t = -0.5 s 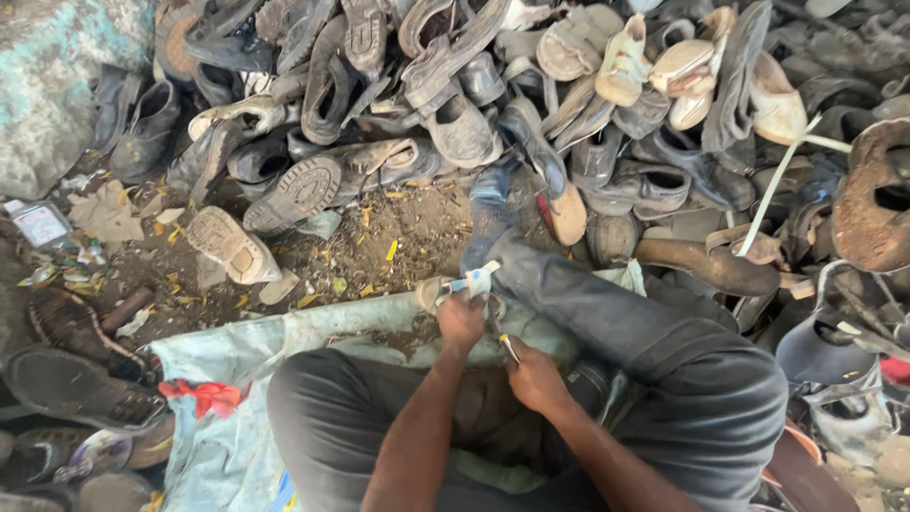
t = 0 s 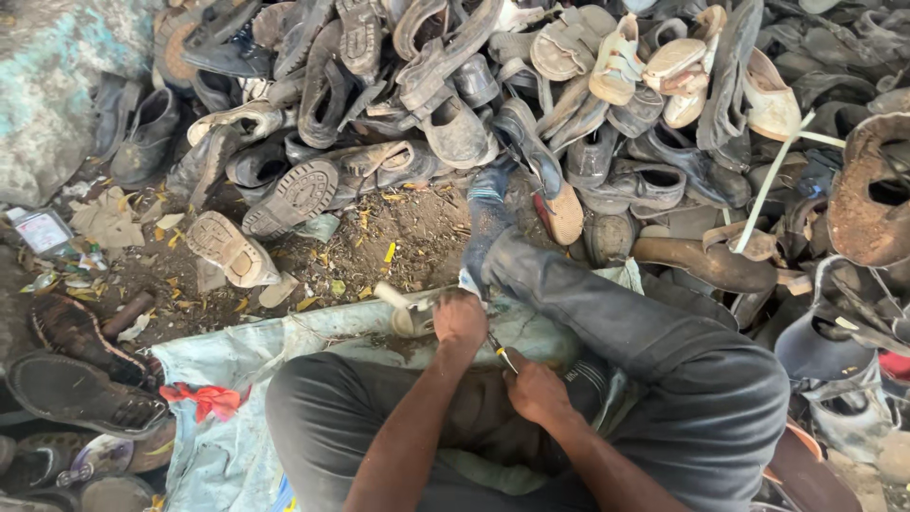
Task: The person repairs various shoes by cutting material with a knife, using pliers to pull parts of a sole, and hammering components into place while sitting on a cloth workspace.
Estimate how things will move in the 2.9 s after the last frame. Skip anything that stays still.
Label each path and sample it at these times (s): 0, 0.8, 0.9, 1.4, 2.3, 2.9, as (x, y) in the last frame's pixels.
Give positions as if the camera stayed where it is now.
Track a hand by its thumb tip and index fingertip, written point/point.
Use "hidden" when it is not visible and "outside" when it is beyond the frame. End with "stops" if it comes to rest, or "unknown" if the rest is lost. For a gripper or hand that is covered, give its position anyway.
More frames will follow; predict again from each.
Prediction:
knife with yellow band: (499, 350) (506, 340) (505, 334) (500, 305) (488, 329) (483, 330)
white and blue shoe piece with strap: (452, 290) (449, 282) (448, 281) (448, 283) (440, 286) (431, 283)
left hand: (477, 301)/(470, 296) (474, 287)/(468, 284) (474, 287)/(468, 284) (472, 290)/(468, 291) (455, 288)/(451, 281) (443, 282)/(438, 274)
right hand: (507, 374)/(505, 352) (510, 361)/(512, 334) (512, 356)/(515, 331) (509, 322)/(502, 305) (495, 351)/(493, 328) (485, 347)/(487, 324)

